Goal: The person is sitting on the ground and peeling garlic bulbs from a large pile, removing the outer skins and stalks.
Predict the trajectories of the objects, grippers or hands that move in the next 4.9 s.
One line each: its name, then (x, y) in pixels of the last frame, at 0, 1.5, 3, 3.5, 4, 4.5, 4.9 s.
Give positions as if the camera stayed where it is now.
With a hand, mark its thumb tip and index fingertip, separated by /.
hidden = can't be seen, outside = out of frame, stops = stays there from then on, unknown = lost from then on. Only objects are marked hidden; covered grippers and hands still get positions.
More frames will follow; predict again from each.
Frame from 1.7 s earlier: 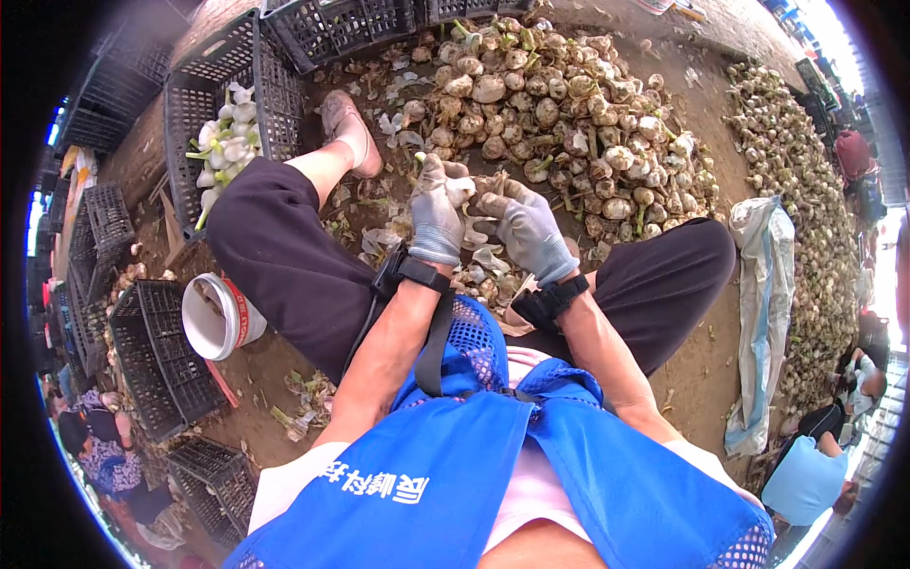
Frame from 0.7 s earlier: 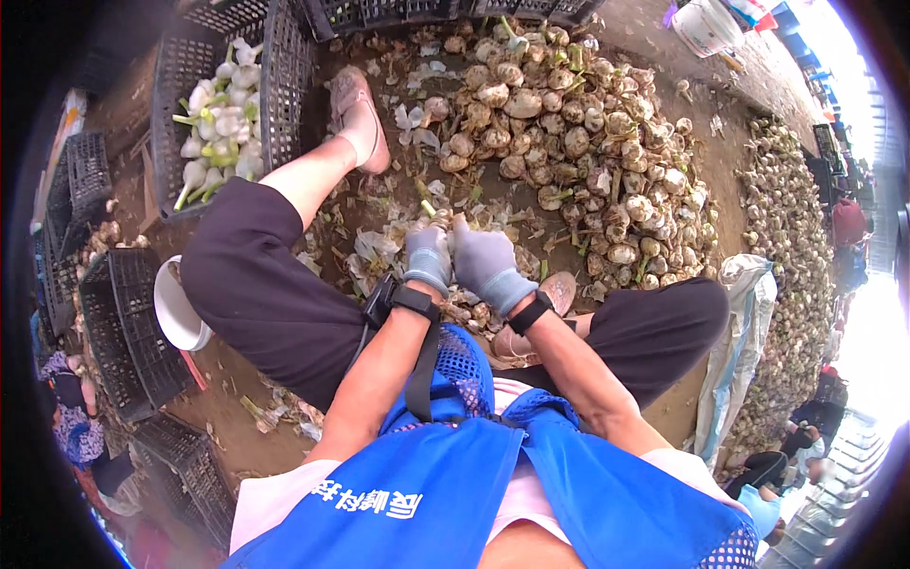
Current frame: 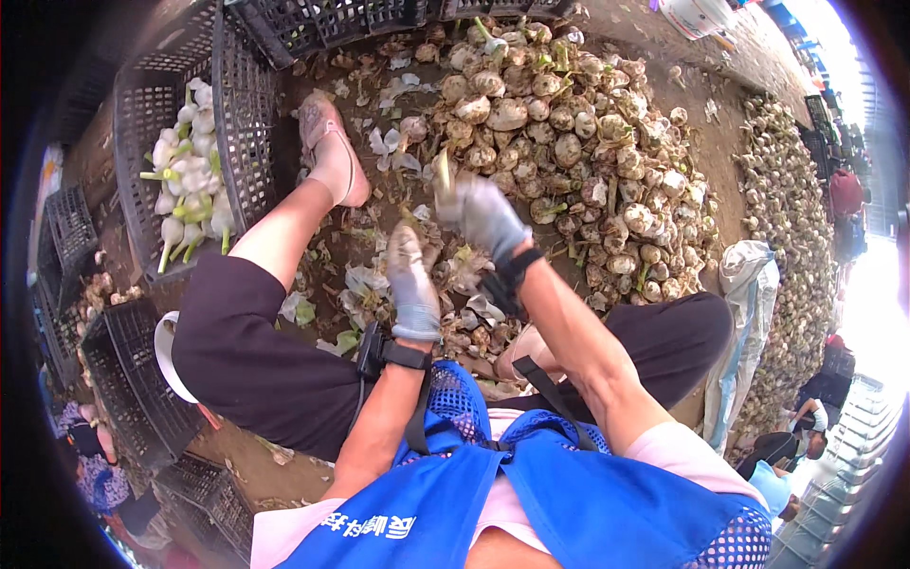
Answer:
garlic bulb: (448, 196) (523, 291) (502, 291) (499, 284) (481, 283) (495, 288) (499, 286)
left hand: (400, 234)/(417, 230) (511, 286)/(523, 258) (505, 288)/(513, 269) (516, 281)/(508, 252) (468, 256)/(492, 261) (495, 266)/(509, 264) (508, 265)/(506, 265)
right hand: (436, 202)/(430, 195) (559, 289)/(546, 275) (527, 316)/(518, 304) (518, 311)/(507, 306) (530, 278)/(524, 275) (515, 288)/(506, 278) (521, 290)/(518, 266)

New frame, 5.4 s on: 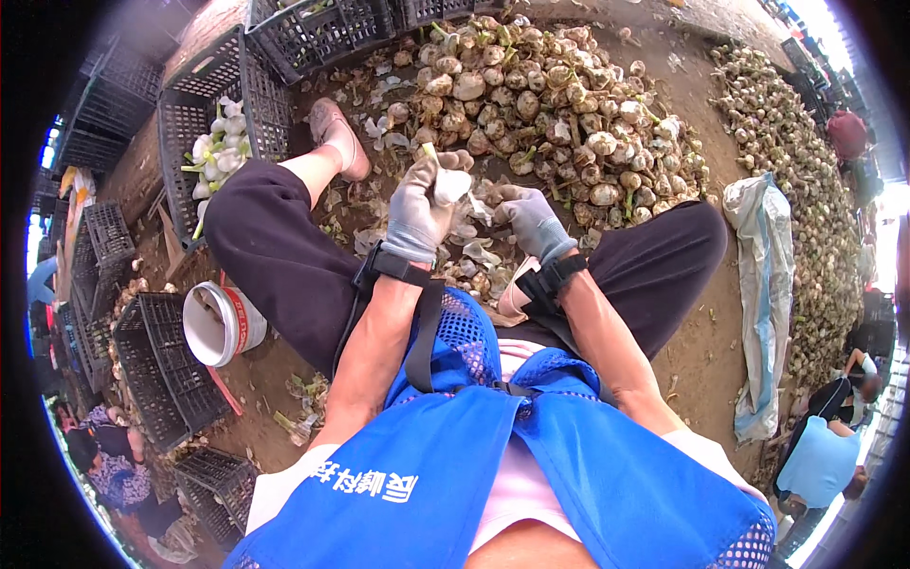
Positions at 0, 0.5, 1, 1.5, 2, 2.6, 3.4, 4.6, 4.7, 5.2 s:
brownish garlic bulb: (398, 112) (398, 112) (398, 112) (398, 112) (398, 112) (398, 112) (398, 112) (462, 167) (472, 170) (479, 173)
left hand: (428, 159)/(449, 160) (433, 157)/(458, 163) (432, 156)/(447, 160) (448, 159)/(452, 161) (431, 164)/(445, 168) (439, 160)/(452, 166) (420, 200)/(429, 201) (447, 165)/(457, 148) (468, 170)/(467, 147) (452, 167)/(481, 164)
right hand: (499, 213)/(486, 199) (489, 176)/(476, 176) (486, 184)/(476, 175) (464, 183)/(460, 169) (471, 179)/(461, 174) (475, 185)/(473, 169) (423, 33)/(415, 25) (491, 145)/(480, 145) (498, 151)/(489, 155) (515, 167)/(500, 161)

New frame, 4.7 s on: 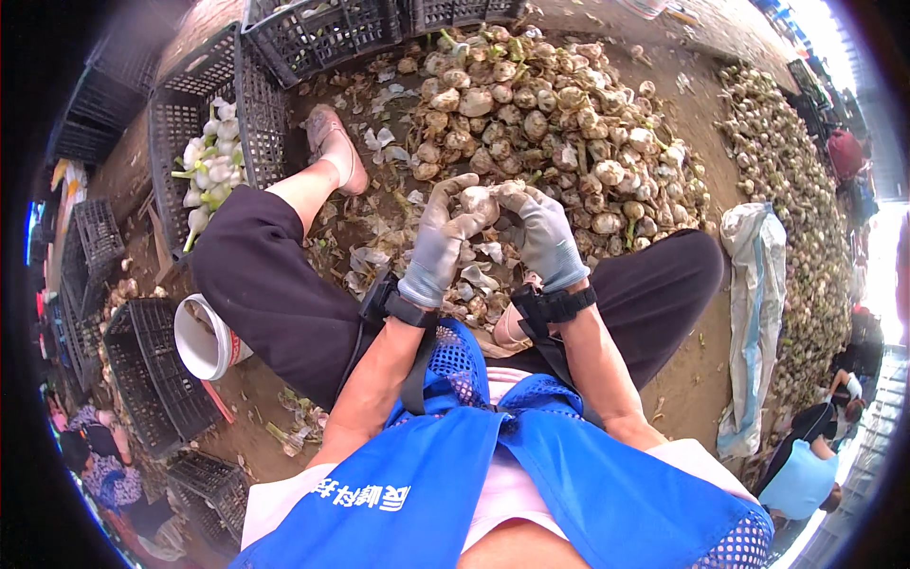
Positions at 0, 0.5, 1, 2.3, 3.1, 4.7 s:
brownish garlic bulb: (479, 203) (485, 205) (485, 217) (308, 142) stops
garlic bulb: hidden hidden hidden (440, 178) (493, 216) (469, 221)
left hand: (477, 209)/(476, 181) (460, 201)/(489, 198) (467, 205)/(489, 210) (418, 191)/(443, 183) (502, 220)/(498, 190) (441, 194)/(482, 215)
right hand: (509, 188)/(499, 190) (526, 207)/(510, 200) (518, 203)/(500, 207) (451, 181)/(448, 169) (529, 201)/(517, 206) (510, 241)/(501, 232)

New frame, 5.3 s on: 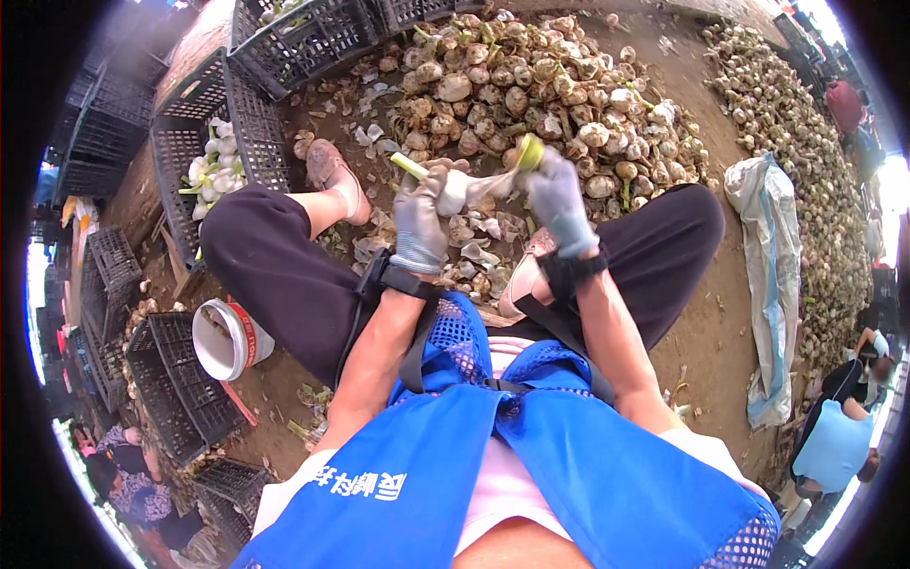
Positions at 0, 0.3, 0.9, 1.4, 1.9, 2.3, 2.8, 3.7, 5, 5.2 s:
garlic bulb: (449, 191) (449, 198) (453, 189) (459, 188) (450, 195) (451, 186) (451, 218) hidden hidden hidden
left hand: (439, 169)/(447, 164) (419, 164)/(441, 172) (437, 172)/(451, 168) (457, 175)/(466, 164) (429, 166)/(447, 167) (429, 172)/(444, 172) (441, 194)/(443, 217) (432, 208)/(438, 206) (448, 166)/(459, 166) (444, 170)/(458, 173)
right hand: (525, 171)/(514, 163) (496, 190)/(501, 187) (470, 212)/(478, 206) (477, 200)/(483, 198) (475, 207)/(470, 214) (489, 190)/(481, 188) (472, 231)/(463, 195) (449, 139)/(444, 122) (494, 167)/(482, 171) (486, 175)/(478, 174)

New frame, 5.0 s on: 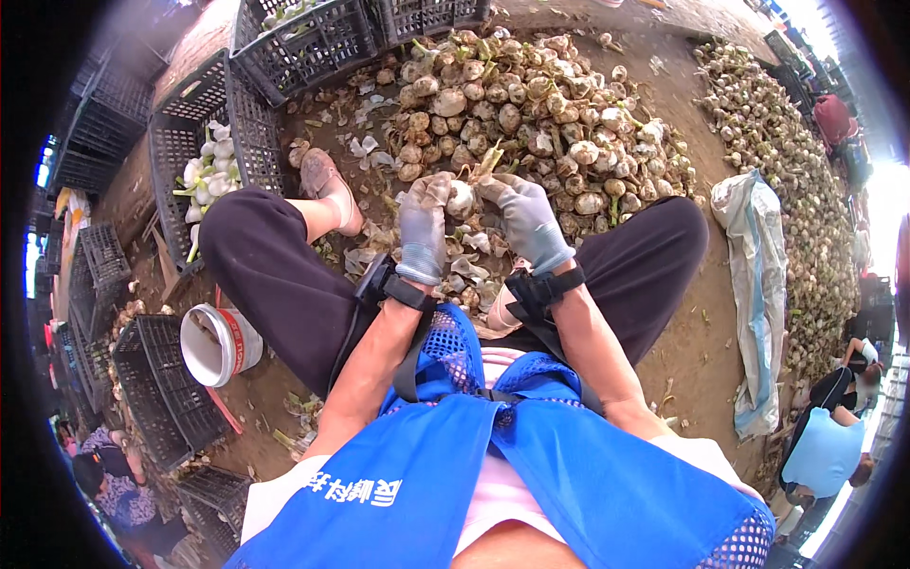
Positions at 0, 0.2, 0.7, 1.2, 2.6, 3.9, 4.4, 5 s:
garlic bulb: (459, 198) (457, 204) (466, 198) (459, 205) (469, 201) (475, 207) (466, 204) (487, 209)
left hand: (443, 179)/(454, 180) (439, 183)/(452, 187) (467, 183)/(456, 177) (437, 185)/(454, 197) (455, 186)/(469, 176) (464, 191)/(474, 186) (473, 200)/(466, 185) (473, 194)/(487, 187)
right hand: (488, 182)/(476, 185) (479, 189)/(472, 188) (486, 209)/(474, 202) (497, 199)/(485, 189) (500, 196)/(506, 185) (517, 202)/(506, 192) (504, 188)/(497, 184) (532, 186)/(523, 178)

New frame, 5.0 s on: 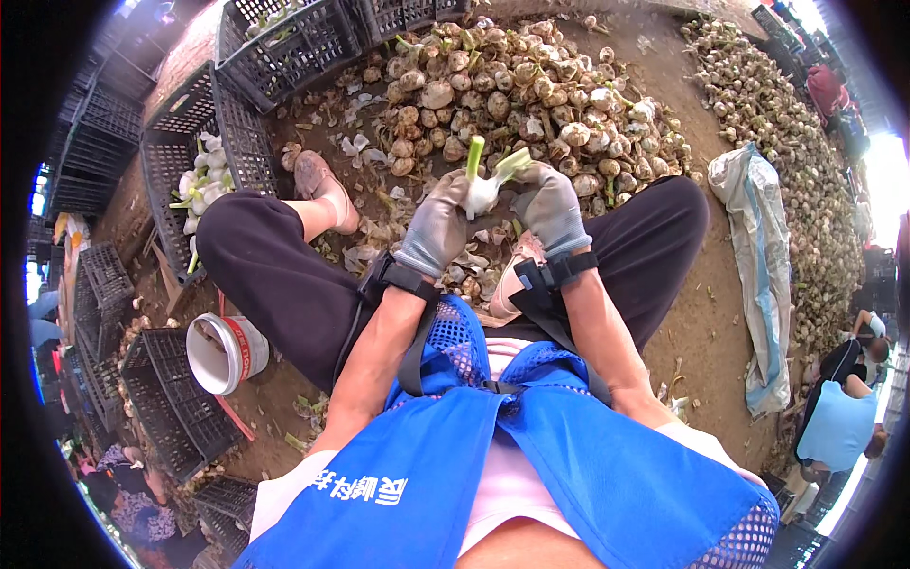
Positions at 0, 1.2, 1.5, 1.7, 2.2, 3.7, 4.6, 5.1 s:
garlic bulb: (479, 196) (450, 193) (454, 194) (443, 192) (438, 192) (421, 201) hidden hidden
garlic bulb: hidden hidden hidden hidden hidden hidden (409, 119) (416, 168)
left hand: (464, 182)/(478, 174) (438, 169)/(441, 170) (441, 169)/(448, 169) (419, 169)/(433, 163) (416, 168)/(432, 166) (381, 176)/(409, 180) (382, 200)/(397, 196) (401, 167)/(417, 161)
right hand: (523, 170)/(513, 162) (480, 191)/(470, 182) (477, 192)/(476, 178) (483, 201)/(476, 181) (481, 195)/(474, 177) (467, 188)/(470, 177) (410, 134)/(409, 129) (462, 140)/(455, 140)

